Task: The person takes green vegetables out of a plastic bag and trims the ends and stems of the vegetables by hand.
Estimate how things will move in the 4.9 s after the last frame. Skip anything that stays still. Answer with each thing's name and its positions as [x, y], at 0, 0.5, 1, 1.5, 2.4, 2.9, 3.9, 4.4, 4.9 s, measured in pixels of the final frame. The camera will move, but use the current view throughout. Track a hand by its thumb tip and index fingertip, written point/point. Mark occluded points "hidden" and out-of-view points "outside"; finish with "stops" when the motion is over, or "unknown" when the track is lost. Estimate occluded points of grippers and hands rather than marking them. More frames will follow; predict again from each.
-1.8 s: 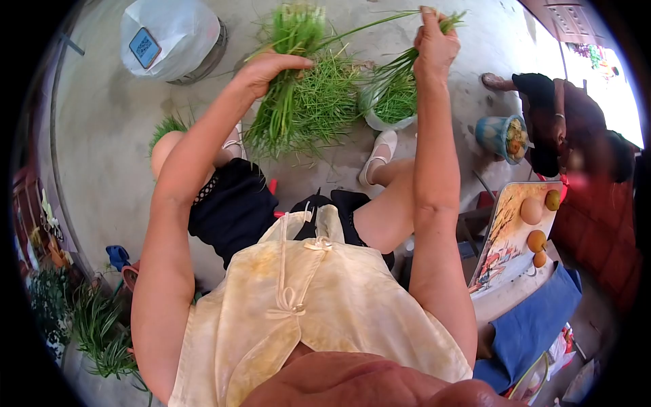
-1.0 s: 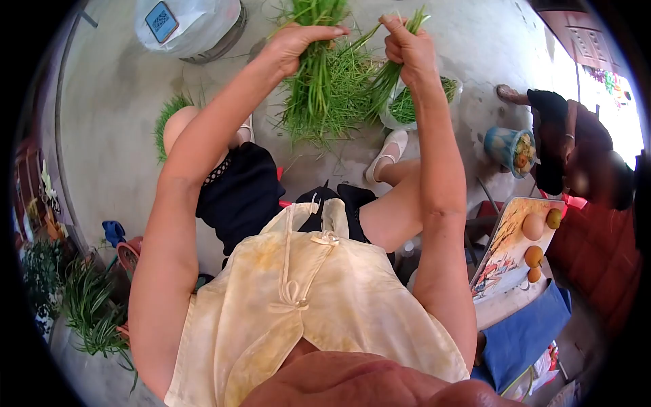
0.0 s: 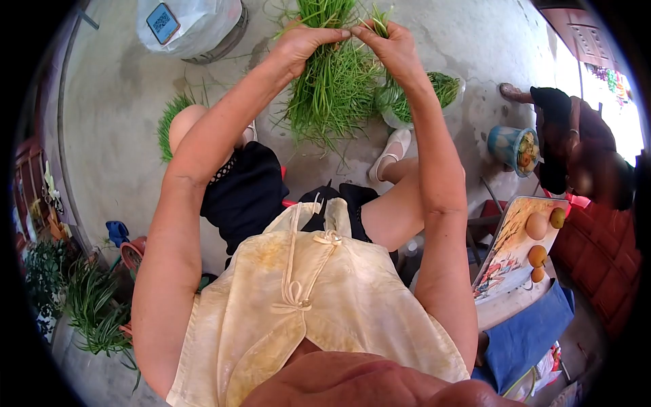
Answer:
small bunch of green chives: [390, 63] [417, 61] [391, 56] [385, 64] [383, 65] [397, 64] [380, 67] [388, 63] [401, 62]
right hand: [356, 30]/[359, 30] [405, 15]/[407, 21] [366, 20]/[365, 22] [358, 28]/[361, 32] [353, 31]/[356, 36] [367, 26]/[371, 26] [360, 30]/[361, 34] [371, 22]/[368, 23] [388, 19]/[388, 28]

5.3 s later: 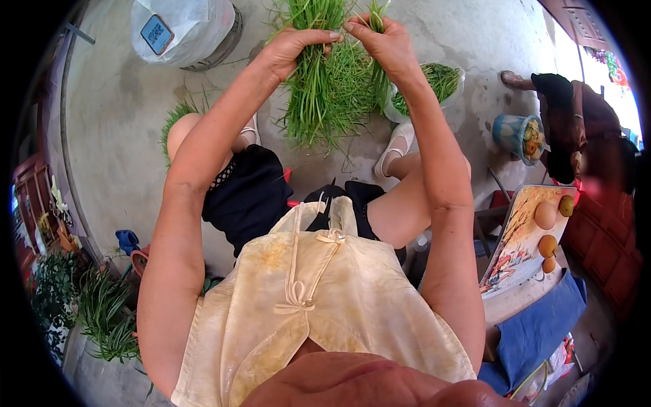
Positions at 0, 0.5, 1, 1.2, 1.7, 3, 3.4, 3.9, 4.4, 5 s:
small bunch of green chives: [378, 61] [393, 56] [374, 59] [397, 44] [397, 48] [375, 59] [383, 58] [385, 57] [373, 57] [408, 52]
left hand: [334, 35]/[339, 37] [325, 31]/[330, 33] [334, 32]/[338, 32] [338, 35]/[340, 35] [341, 50]/[342, 43] [339, 36]/[338, 37] [336, 35]/[334, 36] [334, 32]/[336, 33] [336, 29]/[339, 27] [331, 27]/[336, 29]
right hand: [349, 25]/[350, 25] [365, 31]/[369, 30] [349, 25]/[347, 25] outside/[409, 0] [379, 2]/[381, 4] [355, 18]/[357, 19] [350, 29]/[353, 31] [355, 23]/[358, 27] [349, 22]/[348, 29] [388, 7]/[391, 6]

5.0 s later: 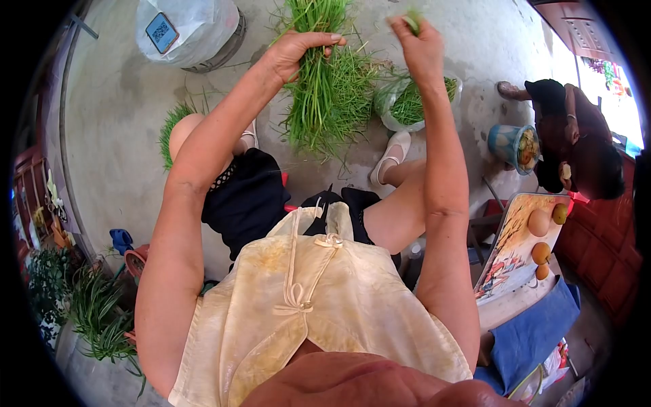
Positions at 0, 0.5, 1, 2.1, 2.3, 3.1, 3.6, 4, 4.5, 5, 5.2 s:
large bunch of green chives: [314, 59] [321, 63] [321, 70] [319, 66] [316, 63] [318, 63] [316, 63] [310, 60] [316, 61] stops
small bunch of green chives: [409, 63] [382, 64] [407, 68] [378, 67] [382, 68] [377, 69] [376, 71] [391, 65] [374, 67] [387, 62] [389, 61]
left hand: [336, 36]/[341, 38] [346, 44]/[349, 42] [343, 66]/[348, 60] [343, 45]/[345, 46] [338, 40]/[340, 41] [343, 41]/[345, 42] [340, 43]/[342, 41] [333, 37]/[334, 39] [337, 38]/[338, 39] [340, 48]/[337, 46] [346, 54]/[340, 44]
right hand: [393, 18]/[395, 18] [382, 22]/[377, 31] [385, 22]/[389, 29] [363, 28]/[364, 34] [354, 36]/[356, 38] [357, 34]/[359, 35] [354, 38]/[354, 41] [376, 24]/[377, 29] [351, 30]/[351, 33] [389, 12]/[384, 19] [374, 16]/[373, 18]

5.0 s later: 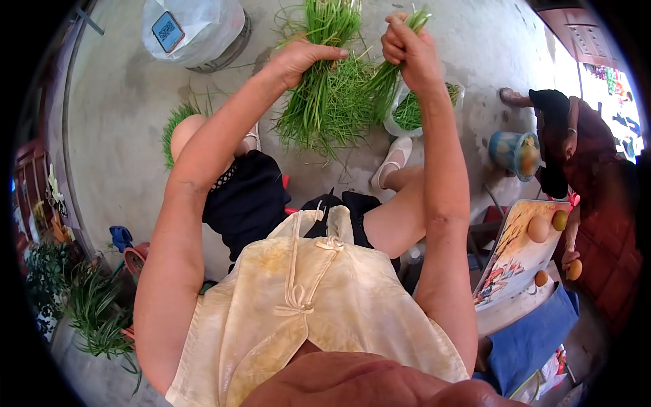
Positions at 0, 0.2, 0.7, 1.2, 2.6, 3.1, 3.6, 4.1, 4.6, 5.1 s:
large bunch of green chives: [318, 69] [322, 70] [318, 66] [281, 71] [313, 65] [319, 67] [313, 64] [318, 67] [318, 65] [325, 64]
small bunch of green chives: [392, 67] [393, 66] [397, 66] [454, 69] [408, 69] [387, 73] [401, 71] [377, 71] [387, 64] [370, 67]
left hand: [345, 52]/[342, 50] [351, 58]/[345, 49] [343, 60]/[338, 38] [302, 48]/[298, 50] [336, 43]/[341, 44] [344, 45]/[345, 45] [336, 42]/[335, 43] [341, 46]/[341, 45] [342, 47]/[338, 46] [345, 51]/[346, 45]
right hand: [394, 18]/[390, 25] [379, 21]/[378, 23] [385, 20]/[383, 24] [489, 31]/[492, 38] [382, 40]/[387, 39] [358, 42]/[362, 47] [377, 33]/[379, 38] [358, 32]/[356, 35] [395, 19]/[395, 28] [347, 38]/[347, 41]

